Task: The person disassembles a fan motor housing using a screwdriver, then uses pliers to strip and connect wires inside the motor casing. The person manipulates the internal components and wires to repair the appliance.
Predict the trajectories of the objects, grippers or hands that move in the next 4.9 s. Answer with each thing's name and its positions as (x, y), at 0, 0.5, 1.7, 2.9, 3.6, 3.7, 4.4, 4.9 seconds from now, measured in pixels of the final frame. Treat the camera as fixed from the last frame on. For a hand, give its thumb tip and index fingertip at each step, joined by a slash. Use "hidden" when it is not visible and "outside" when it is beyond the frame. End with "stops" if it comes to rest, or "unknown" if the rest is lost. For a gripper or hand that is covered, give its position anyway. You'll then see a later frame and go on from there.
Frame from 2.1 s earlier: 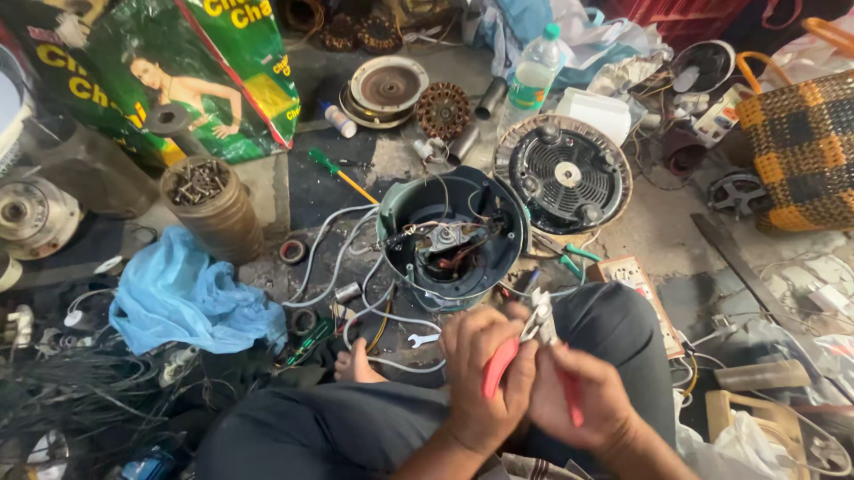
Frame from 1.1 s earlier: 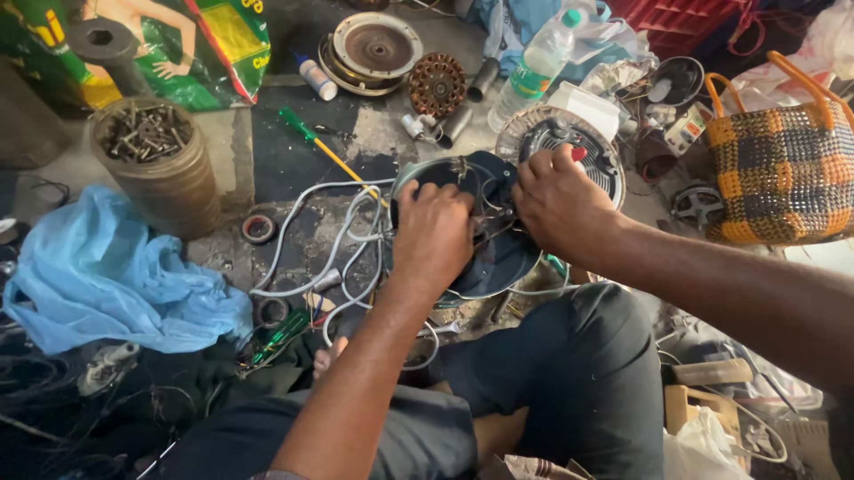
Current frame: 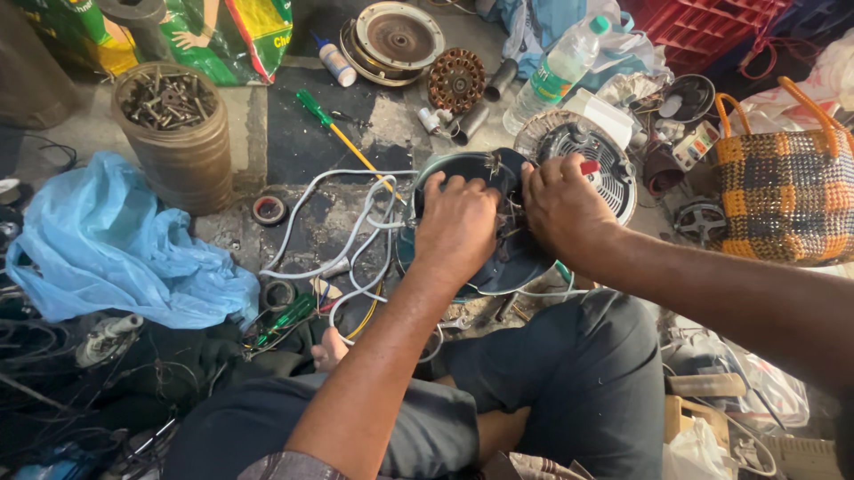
red-handled pliers: (586, 167) hidden (536, 449) (554, 424) (597, 379) stops
grey power cord: (351, 240) (351, 240) (353, 289) (379, 291) (378, 290) (374, 292) (357, 204) (346, 213)
left hand: (482, 214)/(489, 205) (488, 211)/(492, 199) (377, 233)/(378, 224) (393, 171)/(397, 176) (398, 234)/(385, 226) (397, 234)/(384, 231) (398, 238)/(396, 221) (423, 214)/(418, 207)
right hand: (543, 211)/(528, 162) (558, 206)/(543, 164) (463, 273)/(461, 261) (563, 450)/(552, 383) (483, 355)/(502, 295) (426, 309)/(453, 265) (422, 235)/(414, 236) (437, 218)/(428, 207)

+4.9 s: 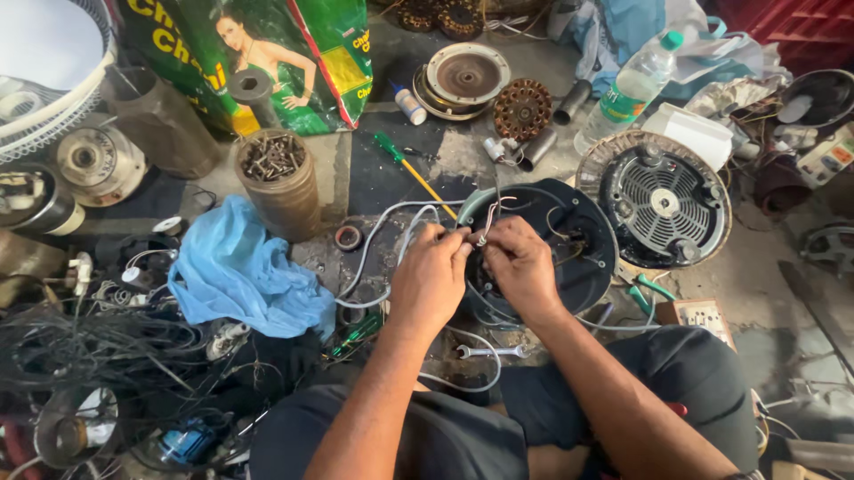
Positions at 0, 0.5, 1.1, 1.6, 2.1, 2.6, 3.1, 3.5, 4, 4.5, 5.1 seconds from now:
grey power cord: (400, 243) (404, 251) (402, 248) (409, 255) (405, 282) (406, 279) (405, 287) (426, 274) (392, 310) (380, 313) (420, 330)
left hand: (468, 244)/(465, 237) (476, 244)/(470, 240) (490, 282)/(498, 273) (475, 246)/(474, 244) (476, 235)/(471, 231) (471, 232)/(474, 229) (468, 238)/(467, 235) (511, 335)/(528, 316) (472, 262)/(461, 250) (471, 260)/(468, 252) (469, 247)/(464, 236)
right hand: (486, 246)/(476, 236) (496, 247)/(492, 243) (484, 252)/(471, 244) (489, 232)/(487, 229) (492, 225)/(506, 222) (502, 235)/(509, 194) (489, 220)/(478, 231) (492, 213)/(488, 236) (491, 252)/(487, 244) (487, 239)/(510, 230) (481, 239)/(485, 227)

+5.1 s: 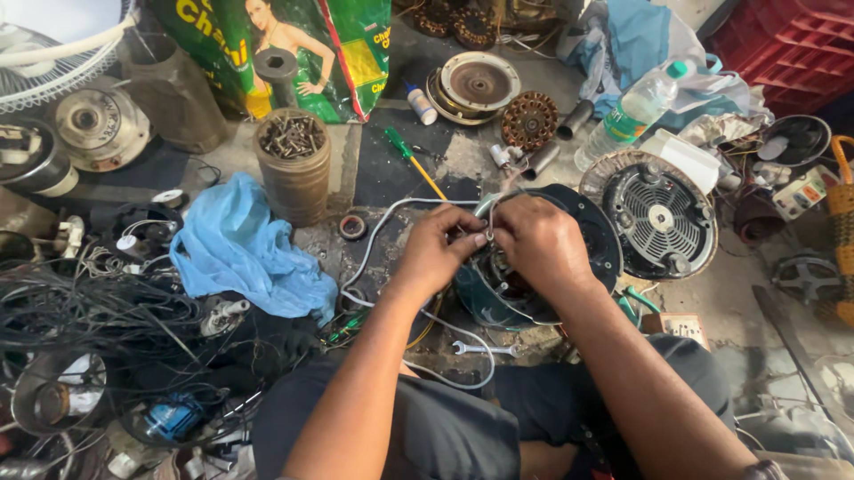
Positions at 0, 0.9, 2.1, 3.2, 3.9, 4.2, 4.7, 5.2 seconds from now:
grey power cord: (430, 315) (434, 256) (402, 268) (382, 256) (408, 311) (407, 314) (373, 265) (376, 269)
left hand: (483, 240)/(479, 229) (499, 307)/(502, 302) (473, 229)/(471, 197) (453, 237)/(449, 219) (441, 245)/(441, 236) (446, 248)/(442, 243) (451, 247)/(447, 248) (449, 244)/(446, 239)
right hand: (496, 232)/(502, 220) (518, 219)/(517, 229) (498, 229)/(498, 226) (504, 248)/(500, 234) (498, 239)/(496, 230) stops

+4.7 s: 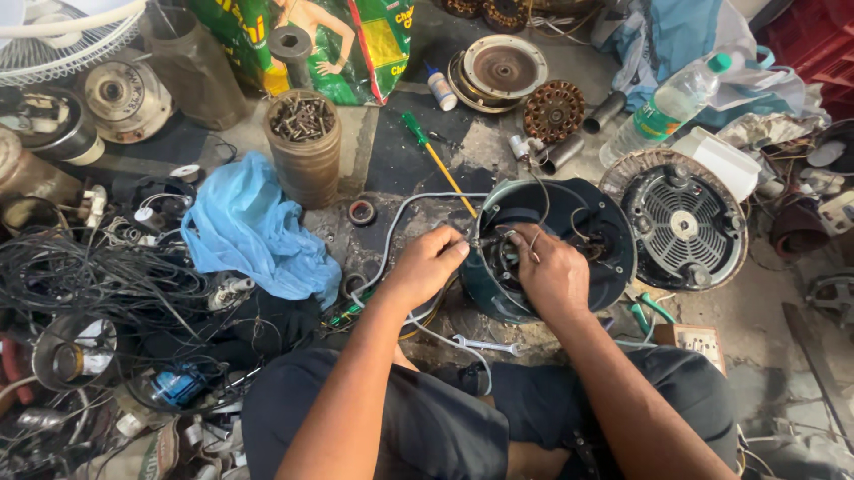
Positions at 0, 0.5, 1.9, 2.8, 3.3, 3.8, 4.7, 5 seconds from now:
red-handled pliers: (637, 462) (637, 462) (637, 462) (637, 462) (633, 419) (539, 283) (525, 249) (607, 308)
grey power cord: (387, 260) (387, 266) (406, 260) stops
left hand: (468, 247)/(464, 247) (465, 244)/(462, 238) (504, 249)/(496, 235) (506, 234)/(500, 233) (505, 245)/(505, 215) (501, 241)/(491, 225) (500, 237)/(489, 223) (500, 239)/(495, 199)
right hand: (515, 239)/(515, 229) (513, 239)/(514, 229) (528, 236)/(523, 239) (596, 440)/(617, 380) (631, 463)/(614, 392) (552, 302)/(560, 252) (534, 260)/(534, 229) (603, 320)/(607, 277)

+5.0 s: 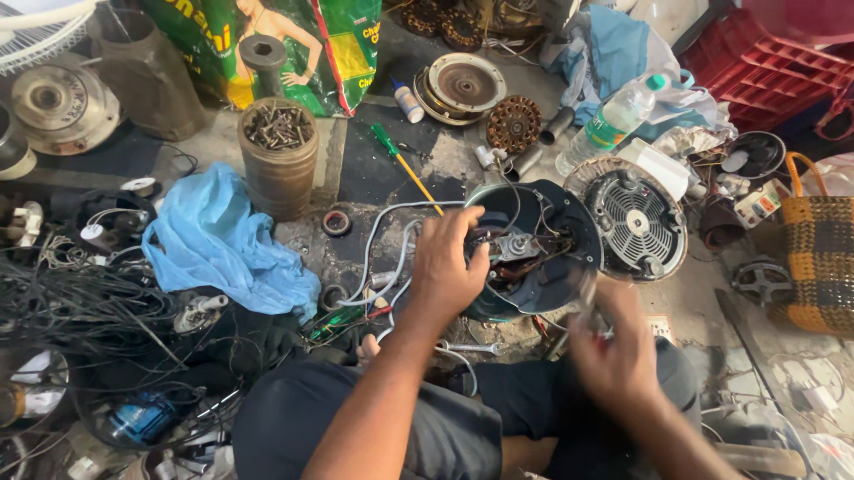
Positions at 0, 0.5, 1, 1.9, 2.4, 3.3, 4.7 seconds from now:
red-handled pliers: (588, 307) (524, 422) (524, 422) (524, 422) (524, 422) (524, 422) (551, 394)
dark green motor housing: (530, 248) (518, 251) (559, 249) (554, 245) (548, 242) stops
grey power cord: (399, 267) (423, 297) (370, 285) (426, 258) (435, 261) (406, 299) (388, 282)
left hand: (485, 248)/(479, 210) (428, 257)/(426, 250) (282, 285)/(280, 268) (498, 241)/(479, 221) (486, 280)/(484, 265) (491, 310)/(491, 303) (458, 282)/(431, 303)
right hand: (582, 318)/(583, 279) (473, 304)/(489, 287) (513, 276)/(525, 286) (564, 248)/(552, 254) (543, 327)/(538, 306) (529, 292)/(523, 292) (568, 410)/(560, 368)

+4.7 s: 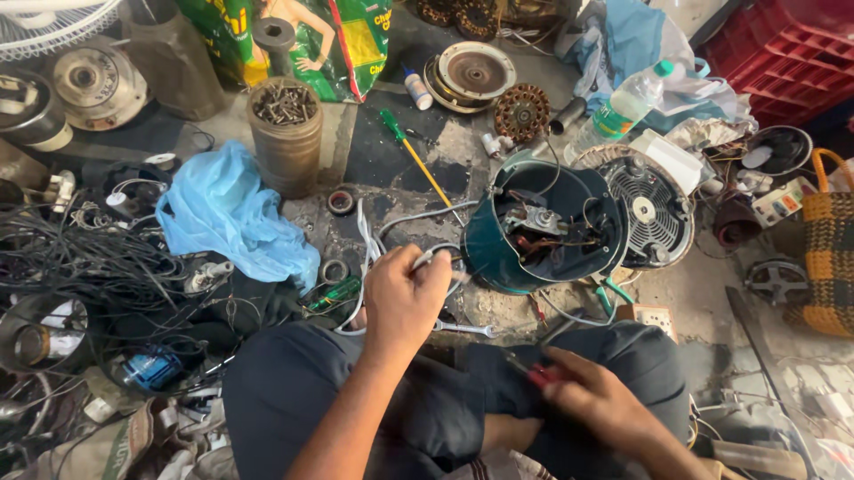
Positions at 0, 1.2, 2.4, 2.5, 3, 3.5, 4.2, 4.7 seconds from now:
red-handled pliers: (536, 375) (491, 293) (501, 300) (508, 299) (508, 302) (502, 311) (504, 299) (511, 301)
grey power cord: (370, 247) (384, 257) (379, 255) (380, 257) (381, 255) (394, 252) (384, 252) (382, 248)
left hand: (443, 256)/(417, 276) (459, 301)/(444, 282) (450, 307)/(446, 289) (459, 306)/(447, 286) (454, 297)/(453, 283) (456, 296)/(458, 282) (440, 301)/(456, 285) (437, 305)/(455, 289)
right hand: (553, 391)/(549, 352) (514, 330)/(467, 264) (520, 325)/(487, 279) (523, 326)/(486, 270) (531, 331)/(474, 268) (519, 343)/(470, 277) (523, 328)/(479, 264) (526, 313)/(496, 270)

